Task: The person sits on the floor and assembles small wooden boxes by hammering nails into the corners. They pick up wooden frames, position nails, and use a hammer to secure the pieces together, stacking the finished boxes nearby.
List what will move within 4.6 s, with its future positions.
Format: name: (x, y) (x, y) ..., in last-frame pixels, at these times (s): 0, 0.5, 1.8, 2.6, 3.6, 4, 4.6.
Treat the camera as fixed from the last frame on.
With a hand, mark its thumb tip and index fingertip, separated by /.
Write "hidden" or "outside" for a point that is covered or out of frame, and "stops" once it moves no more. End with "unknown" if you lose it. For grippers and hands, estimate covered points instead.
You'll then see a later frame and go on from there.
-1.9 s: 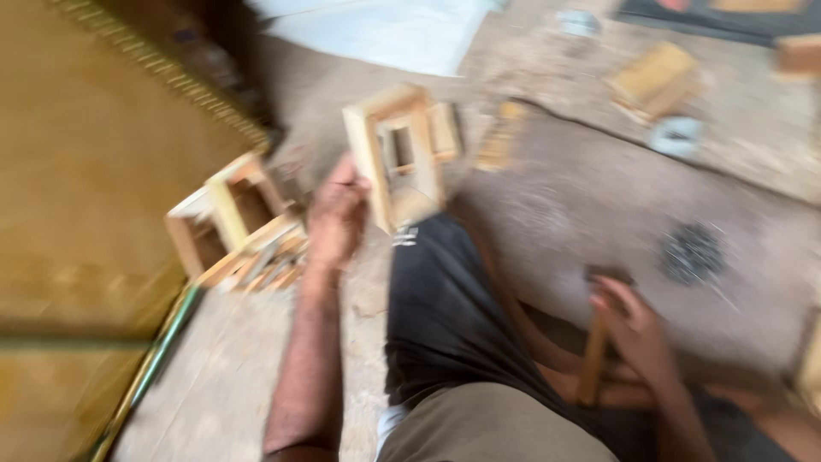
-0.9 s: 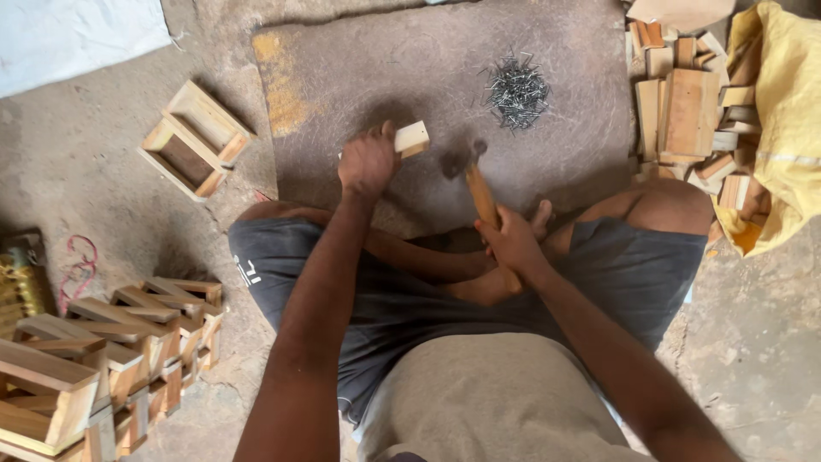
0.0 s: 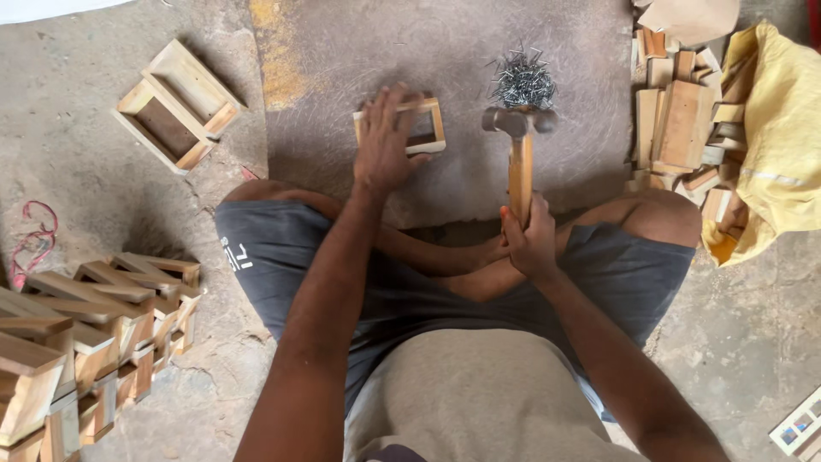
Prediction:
small wooden box frame: (402, 128) (405, 119) (416, 112) (398, 152) (389, 123) (389, 125) hidden
hammer with wooden handle: (520, 167) (520, 75) (504, 226) stops
flat wooden board: (686, 126) (686, 126) (801, 48) (396, 135) (396, 104) stops
left hand: (432, 160)/(418, 104) (435, 153)/(399, 91) (346, 130)/(316, 99) (375, 175)/(363, 108) (358, 149)/(348, 114) (357, 152)/(348, 113) (467, 69)/(454, 70)
right hand: (509, 210)/(513, 197) (494, 148)/(500, 132) (798, 68)/(749, 57) (424, 159)/(405, 114) (428, 131)/(431, 115) (426, 131)/(428, 116) (429, 144)/(430, 135)

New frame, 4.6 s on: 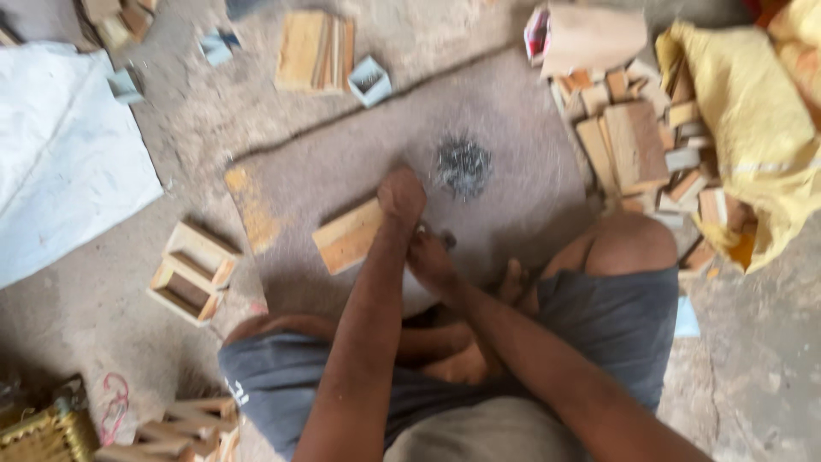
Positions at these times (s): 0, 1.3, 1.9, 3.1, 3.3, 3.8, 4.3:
hammer with wooden handle: (446, 244) (447, 242) (543, 298) (441, 250) (441, 261) (392, 249) (486, 288)
flat wooden board: (351, 236) (351, 236) (356, 223) (356, 217) (356, 217) (356, 217) (367, 214)
left hand: (422, 171)/(412, 175) (375, 204)/(376, 201) (362, 203)/(359, 192) (337, 239)/(341, 235) (352, 244)/(352, 242) (358, 241)/(359, 236) (366, 247)/(327, 195)
right hand: (399, 246)/(397, 238) (443, 279)/(456, 266) (455, 279)/(458, 254) (450, 280)/(463, 279) (449, 288)/(463, 284) (415, 280)/(425, 260) (457, 319)/(455, 294)

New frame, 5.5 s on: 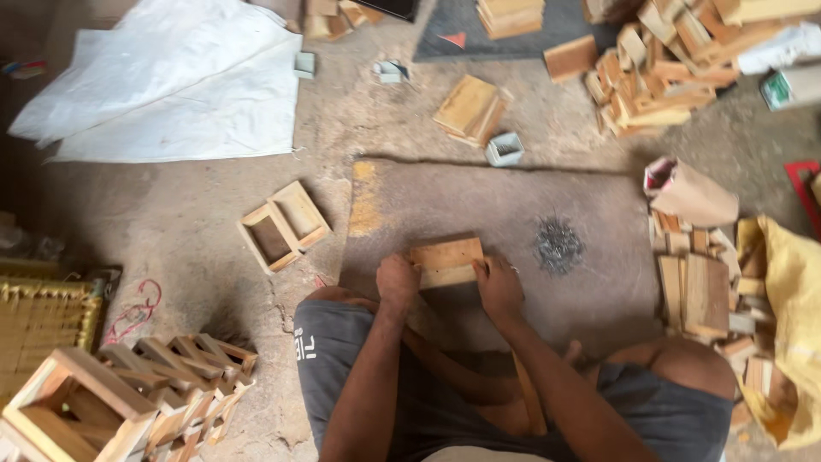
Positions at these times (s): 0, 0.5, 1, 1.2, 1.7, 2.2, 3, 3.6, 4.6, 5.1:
small wooden box frame: (448, 275) (464, 263) (494, 243) stops
hammer with wooden handle: (529, 391) (529, 391) (576, 351) (567, 344) (566, 327) (582, 331) (578, 305) (585, 250) (661, 239) (571, 232)
flat wooden board: (446, 257) (477, 249) (522, 248) (522, 248) (522, 248) (522, 248) (522, 248) (522, 248) (505, 228) (490, 240)
left hand: (421, 267)/(405, 268) (440, 246)/(428, 229) (539, 235)/(533, 228) (527, 237)/(524, 232) (518, 229)/(516, 223) (510, 226)/(509, 216) (499, 221)/(497, 218) (497, 233)/(500, 231) (487, 231)/(492, 222) (479, 232)/(487, 221)
right hand: (475, 264)/(484, 265) (538, 315)/(547, 334) (528, 302)/(524, 294) (521, 309)/(518, 301) (516, 312)/(512, 303) (522, 309)/(517, 299) (528, 319)/(527, 326) (533, 287)/(537, 295) (574, 289)/(578, 288) (535, 279)/(545, 275)

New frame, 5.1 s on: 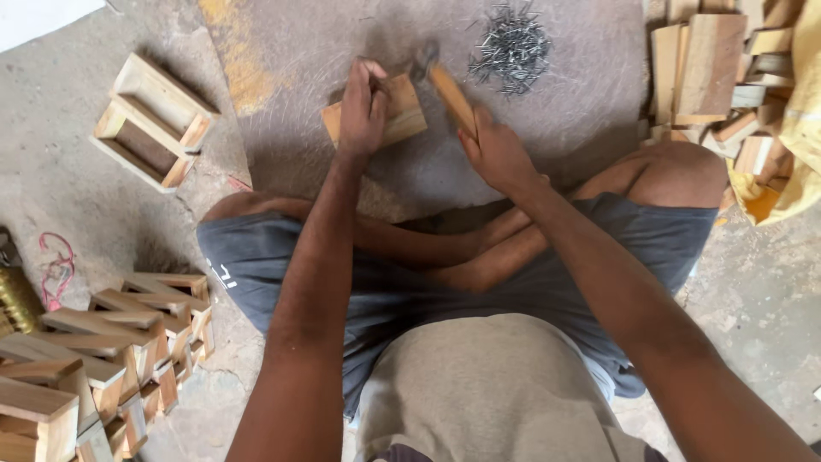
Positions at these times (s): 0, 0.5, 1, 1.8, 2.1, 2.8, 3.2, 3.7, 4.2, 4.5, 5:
small wooden box frame: (373, 124) (373, 124) (373, 124) (373, 124) (373, 124) (373, 124) (373, 124) (373, 124) (366, 111) (362, 103) (370, 124)
hammer with wooden handle: (452, 96) (475, 171) (457, 160) (463, 167) (456, 159) (458, 155) (459, 168) (459, 160) (423, 138) (477, 141) (490, 114)
flat wooden board: (376, 113) (363, 103) (363, 103) (363, 103) (363, 103) (363, 103) (363, 103) (363, 103) (363, 103) (360, 86) (373, 116)
left hand: (377, 91)/(381, 70) (448, 68)/(446, 49) (467, 38)/(464, 37) (331, 117)/(330, 107) (341, 117)/(341, 109) (346, 117)/(346, 108) (351, 115)/(352, 111) (368, 111)/(369, 108) (374, 116)/(369, 114) (378, 135)/(348, 76) (369, 137)/(365, 92)
right hand: (462, 134)/(476, 123) (480, 200)/(481, 192) (464, 185)/(474, 185) (460, 188)/(475, 182) (457, 185)/(477, 182) (456, 183)/(476, 179) (458, 176)/(470, 172) (461, 187)/(467, 194) (446, 179)/(455, 159) (469, 205)/(475, 181) (483, 171)/(491, 159)

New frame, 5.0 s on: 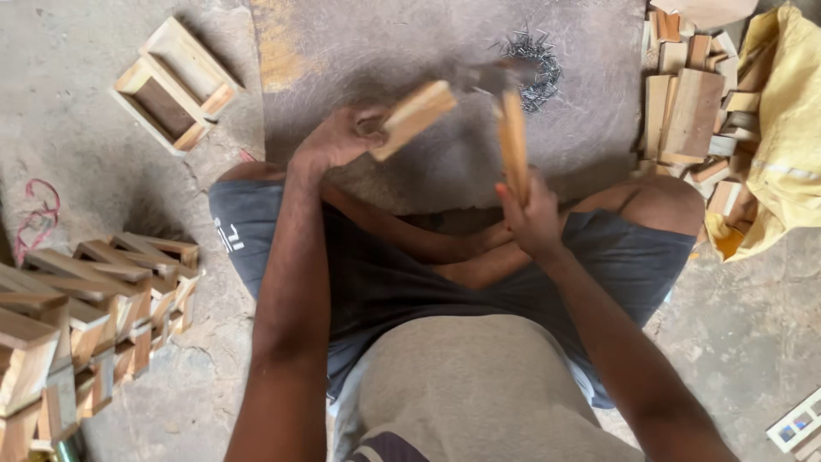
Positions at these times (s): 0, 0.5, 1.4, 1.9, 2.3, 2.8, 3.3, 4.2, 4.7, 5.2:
small wooden box frame: (410, 123) (404, 122) (397, 107) (200, 48) (134, 139) (143, 131) (138, 122) stops
hammer with wooden handle: (512, 135) (488, 117) (441, 78) (488, 198) (491, 207) (489, 208) (487, 220) (499, 211) (488, 189) (513, 212)
flat wooden board: (413, 117) (409, 115) (403, 112) (208, 45) (140, 138) (149, 130) (139, 122) stops
small wooden box frame with a yellowish side: (23, 359) (23, 359) (23, 359) (23, 359) (23, 359) (23, 359) (23, 359) (23, 359) outside (406, 156)
left hand: (394, 142)/(395, 101) (394, 121)/(389, 112) (390, 103)/(373, 92) (196, 59)/(174, 54) (142, 152)/(119, 146) (146, 146)/(122, 141) (220, 213)/(200, 202) (252, 269)/(224, 251) (5, 339)/outside (370, 188)/(381, 180)
right hand: (499, 185)/(506, 175) (490, 166)/(503, 158) (468, 134)/(466, 77) (491, 224)/(502, 188) (484, 220)/(492, 207) (480, 218)/(490, 200) (481, 199)/(489, 161) (476, 198)/(478, 179) (481, 184)/(469, 147) (465, 211)/(451, 179)

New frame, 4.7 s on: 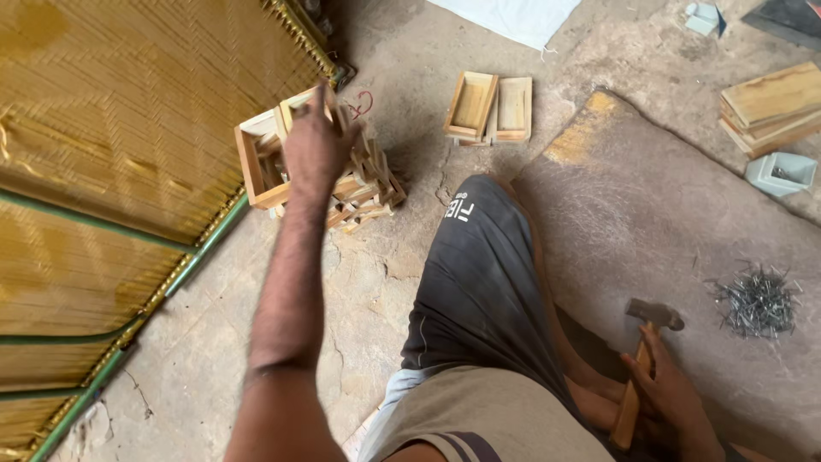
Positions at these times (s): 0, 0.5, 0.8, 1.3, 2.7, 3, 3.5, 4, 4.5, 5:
hammer with wooden handle: (639, 366) (683, 389) (683, 389) (683, 389) (745, 365) (704, 361) (681, 302) (629, 383) stops
small wooden box frame with a yellowish side: (312, 126) (619, 279) (646, 302) (635, 299) (632, 259) (627, 249) (624, 250) (648, 256) (671, 268) (660, 264)
flat wooden board: outside outside outside outside outside outside outside outside outside (786, 370)
left hand: (350, 124)/(321, 77) (589, 266)/(600, 271) (645, 286)/(655, 263) (641, 280)/(650, 258) (644, 282)/(644, 257) (626, 286)/(634, 262) (620, 286)/(634, 259) (640, 294)/(672, 256) (626, 237)/(630, 219) (636, 236)/(638, 235)
right hand: (626, 359)/(644, 328) (624, 353)/(630, 326) (633, 350)/(636, 329) (631, 344)/(654, 324) (687, 370)/(688, 370) (666, 372)/(674, 376) (666, 325)/(688, 329) (686, 397)/(714, 398) outside outside/(762, 388)

